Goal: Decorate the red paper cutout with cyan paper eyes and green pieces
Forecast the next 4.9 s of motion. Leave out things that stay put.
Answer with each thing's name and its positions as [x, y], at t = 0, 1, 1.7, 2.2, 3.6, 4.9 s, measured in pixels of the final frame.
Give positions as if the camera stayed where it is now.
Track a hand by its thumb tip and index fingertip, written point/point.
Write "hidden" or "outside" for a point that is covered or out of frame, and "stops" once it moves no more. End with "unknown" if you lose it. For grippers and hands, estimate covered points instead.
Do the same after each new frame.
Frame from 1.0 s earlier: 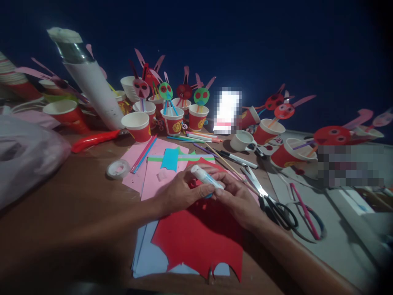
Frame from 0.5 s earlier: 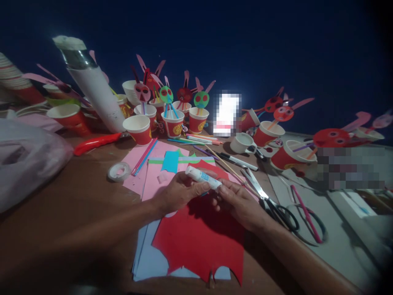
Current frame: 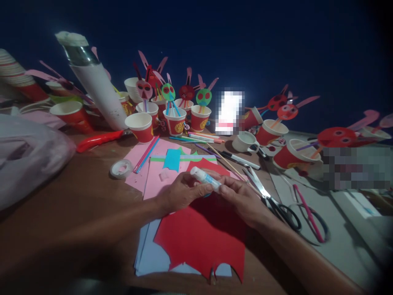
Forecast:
white glue stick: [206, 179] [207, 179] [202, 169] [206, 177] [157, 149] [161, 176]
small cyan paper circle: [207, 194] [206, 194] [199, 181] [208, 189] [217, 189] [216, 189]
small cyan paper circle: hidden hidden [216, 188] hidden [222, 180] [218, 182]
left hand: [218, 187]/[223, 181] [216, 186]/[220, 180] [206, 170]/[210, 171] [214, 176]/[216, 180] [166, 156]/[165, 152] [157, 178]/[174, 172]
right hand: [219, 187]/[219, 194] [219, 187]/[219, 192] [219, 186]/[222, 187] [220, 190]/[217, 190] [223, 180]/[224, 180] [220, 182]/[221, 184]

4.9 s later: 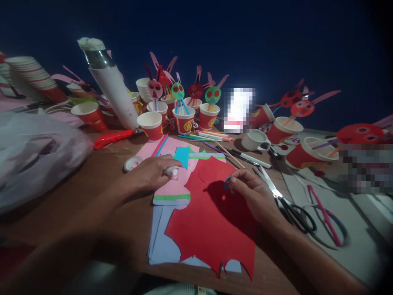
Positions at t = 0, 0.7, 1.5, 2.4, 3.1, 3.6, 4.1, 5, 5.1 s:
white glue stick: [171, 172] [188, 182] [200, 191] [202, 199] [203, 202] [142, 168] [128, 178] stops
clear plastic glue cap: hidden [203, 183] [218, 189] [213, 199] [211, 203] [141, 162] [122, 173] [120, 176] [120, 176]
small cyan paper circle: [228, 179] [231, 174] [217, 165] [216, 172] [215, 171] [229, 167] [228, 167] [233, 164] [232, 167]
left hand: [167, 174]/[183, 169] [201, 188]/[204, 185] [223, 196]/[231, 183] [195, 200]/[201, 193] [198, 205]/[205, 201] [153, 167]/[154, 168] [139, 178]/[136, 175] [155, 229]/[164, 206] [185, 227]/[193, 204]
right hand: [230, 179]/[231, 181] [233, 174]/[234, 177] [223, 191]/[222, 166] [217, 202]/[219, 175] [213, 209]/[220, 176] [232, 181]/[234, 171] [231, 180]/[232, 170] [236, 180]/[236, 166] [229, 192]/[226, 173]

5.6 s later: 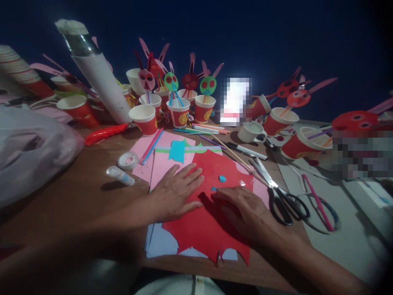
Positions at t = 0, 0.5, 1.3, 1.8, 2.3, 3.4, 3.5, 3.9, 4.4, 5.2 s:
small cyan paper circle: [214, 189] [216, 188] [220, 185] [217, 187] [204, 196] hidden hidden hidden [196, 195] [199, 197]
round red paper cutout: [204, 170] hidden hidden hidden [192, 205] hidden hidden hidden [196, 201] hidden
left hand: [201, 203]/[204, 179] [205, 254]/[206, 218] [201, 218]/[204, 217] [198, 210]/[201, 213] [201, 239]/[201, 231] [195, 231]/[194, 235] [195, 232]/[194, 236] [196, 233]/[194, 235] [195, 231]/[195, 234] [198, 230]/[197, 235]
right hand: [224, 205]/[216, 195] [229, 198]/[226, 183] [222, 186]/[223, 188] [221, 185]/[220, 189] [209, 193]/[210, 200] [203, 196]/[203, 198] [202, 196]/[203, 199] [202, 196]/[203, 196] [218, 191]/[214, 188] [206, 222]/[198, 205]

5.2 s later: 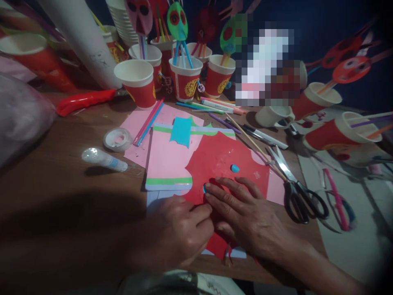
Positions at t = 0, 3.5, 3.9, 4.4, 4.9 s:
small cyan paper circle: [235, 168] [239, 166] [235, 175] [228, 190] [219, 191]
right hand: [214, 218]/[205, 198] [238, 170]/[244, 167] [248, 168]/[245, 166] [234, 185]/[231, 192] [225, 188]/[224, 194]

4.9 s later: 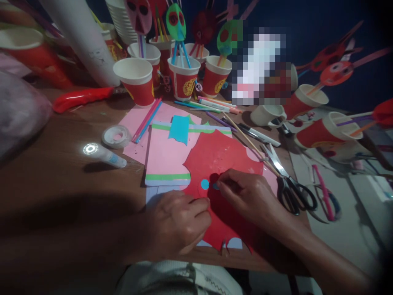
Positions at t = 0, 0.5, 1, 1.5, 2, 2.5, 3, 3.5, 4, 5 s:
left hand: [204, 222]/[201, 224] [202, 222]/[200, 225] [203, 221]/[203, 225] [206, 219]/[208, 214] [209, 213]/[209, 209] [208, 212]/[207, 212] [207, 214]/[209, 210] [204, 215]/[207, 214] stops
right hand: [222, 183]/[221, 189] [220, 183]/[223, 189] [220, 183]/[224, 189] [220, 182]/[224, 188] [220, 182]/[223, 185] [236, 183]/[231, 179] [227, 199]/[222, 199] [234, 197]/[228, 197] [231, 207]/[229, 200] [226, 223]/[229, 212]

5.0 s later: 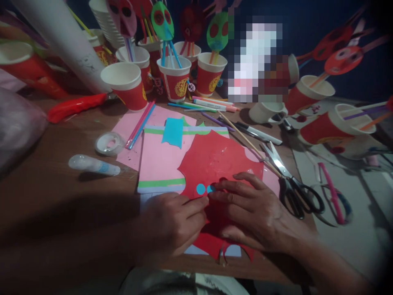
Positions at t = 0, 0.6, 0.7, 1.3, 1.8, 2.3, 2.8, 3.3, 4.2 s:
left hand: [200, 224]/[204, 222] [198, 222]/[203, 221] [198, 222]/[204, 221] [200, 225]/[204, 220] [200, 225]/[204, 221] [200, 225]/[203, 220] [198, 226]/[203, 223] [202, 251]/[190, 258] [203, 243]/[175, 258]
right hand: [222, 231]/[226, 218] [224, 224]/[223, 205] [226, 220]/[225, 202] [231, 234]/[236, 214] [225, 245]/[225, 214] [236, 251]/[233, 216] [250, 186]/[245, 190] [247, 169]/[245, 167] [248, 165]/[242, 166]

